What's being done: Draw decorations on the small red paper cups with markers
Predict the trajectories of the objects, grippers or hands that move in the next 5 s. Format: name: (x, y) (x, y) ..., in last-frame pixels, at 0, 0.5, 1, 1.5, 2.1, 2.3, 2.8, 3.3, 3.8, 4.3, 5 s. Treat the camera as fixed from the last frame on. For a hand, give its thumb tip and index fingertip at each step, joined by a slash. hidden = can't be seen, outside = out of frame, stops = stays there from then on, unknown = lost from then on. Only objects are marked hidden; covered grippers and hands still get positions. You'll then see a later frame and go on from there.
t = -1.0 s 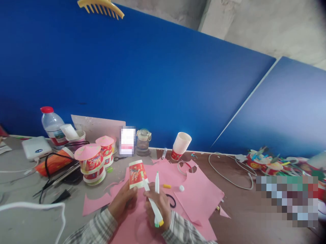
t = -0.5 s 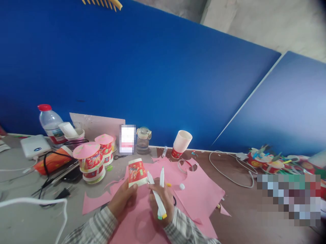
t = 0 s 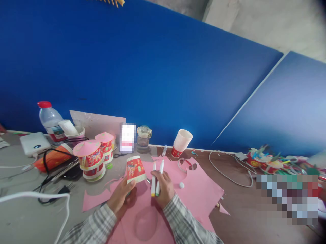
small red paper cup: (135, 169) (133, 168) (133, 167) (143, 161) (154, 154) stops
white marker with yellow end: (153, 180) (153, 180) (158, 184) (164, 182) (169, 180) (169, 179) (159, 180) (158, 180) (157, 183) (155, 184) (154, 184)
white marker with green end: (159, 178) (158, 178) (163, 176) (167, 179) (171, 181) (171, 181) (164, 181) (163, 181) (162, 184) (160, 185) (157, 186)
teal marker cap: hidden hidden (128, 191) (131, 191) (134, 191) (136, 188) (137, 186) (135, 182) (136, 180) (138, 183) (137, 184)
left hand: (136, 181)/(135, 179) (134, 180)/(133, 178) (130, 177)/(137, 177) unknown
right hand: (153, 183)/(150, 174) (153, 183)/(149, 174) (154, 182)/(152, 176) (159, 181)/(157, 176) (164, 178)/(161, 175) (164, 177)/(161, 174) (157, 180)/(153, 179) (156, 179)/(152, 179) (154, 183)/(150, 182) (152, 184)/(149, 183) (150, 184)/(147, 184)

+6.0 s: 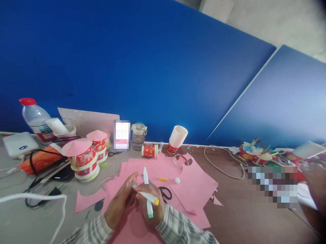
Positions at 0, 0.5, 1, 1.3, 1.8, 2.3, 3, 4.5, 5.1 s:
white marker with yellow end: (146, 195) (152, 181) (151, 182) (152, 182) (153, 180) (153, 180) (155, 178) (157, 183) (154, 185)
white marker with green end: (148, 192) (154, 183) (152, 185) (153, 185) (154, 184) (155, 184) (161, 176) (162, 165) (160, 167)
teal marker cap: (134, 185) (136, 187) (139, 189) (139, 190) hidden hidden hidden hidden (140, 196)
right hand: (139, 195)/(133, 190) (146, 182)/(143, 184) (145, 182)/(141, 187) (146, 182)/(142, 189) (147, 179)/(144, 187) (147, 179)/(145, 187) (152, 173)/(152, 171) (173, 160)/(174, 168) (166, 163)/(165, 167)

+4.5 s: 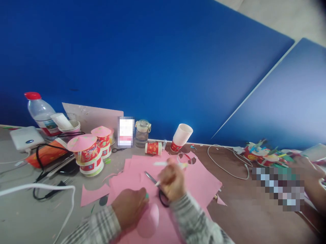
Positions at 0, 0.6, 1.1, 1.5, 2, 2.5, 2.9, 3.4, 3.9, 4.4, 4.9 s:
white marker with yellow end: (162, 180) (159, 183) (154, 187) (154, 188) (153, 188) (151, 186) (151, 187) (152, 186) (145, 174) (124, 158) (116, 158)
white marker with green end: (167, 163) (165, 165) (162, 168) (159, 171) (158, 170) (157, 169) (156, 170) (157, 170) (170, 153) (169, 158) (168, 160)
teal marker cap: hidden (144, 192) (146, 193) (146, 193) (146, 193) (144, 192) (145, 191) (144, 191) (131, 179) (114, 166) (106, 166)
right hand: (179, 158)/(179, 167) (171, 161)/(171, 166) (166, 164)/(165, 169) (161, 167)/(162, 172) (161, 166)/(160, 170) (158, 171)/(159, 170) (156, 174)/(158, 171) (158, 172)/(158, 169) (173, 157)/(173, 153) (159, 164)/(162, 153) (159, 166)/(161, 156)

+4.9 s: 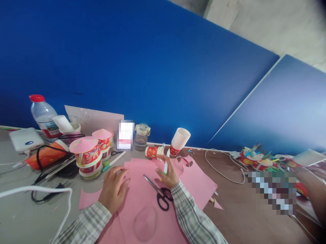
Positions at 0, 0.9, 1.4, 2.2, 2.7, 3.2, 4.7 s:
small red paper cup: (154, 152) (124, 168) (132, 175) (136, 180) (134, 181) stops
white marker with green end: (167, 163) (156, 172) (166, 176) (158, 185) (157, 189) (157, 190) (154, 191)
left hand: (127, 181)/(130, 171) (128, 176)/(126, 164) (127, 180)/(133, 172) (130, 185)/(134, 171) (131, 183)/(135, 173) stops
right hand: (157, 169)/(160, 159) (164, 174)/(157, 165) (158, 174)/(157, 169) (153, 184)/(148, 178) (155, 186)/(148, 179) (154, 187)/(147, 183) (149, 187)/(145, 184)

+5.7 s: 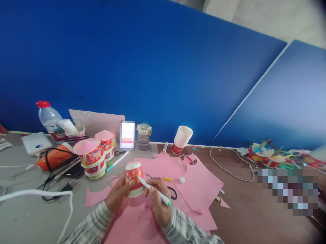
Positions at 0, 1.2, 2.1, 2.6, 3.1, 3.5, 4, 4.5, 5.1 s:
right hand: (153, 186)/(147, 184) (154, 186)/(148, 185) (157, 183)/(150, 184) stops

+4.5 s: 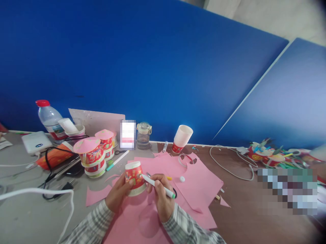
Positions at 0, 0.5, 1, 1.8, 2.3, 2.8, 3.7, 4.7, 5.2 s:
white marker with green end: (159, 186) (159, 187) (158, 191) (155, 195) stops
right hand: (158, 180)/(151, 181) (157, 180)/(151, 181) (157, 186)/(150, 186) (151, 189)/(146, 188) stops

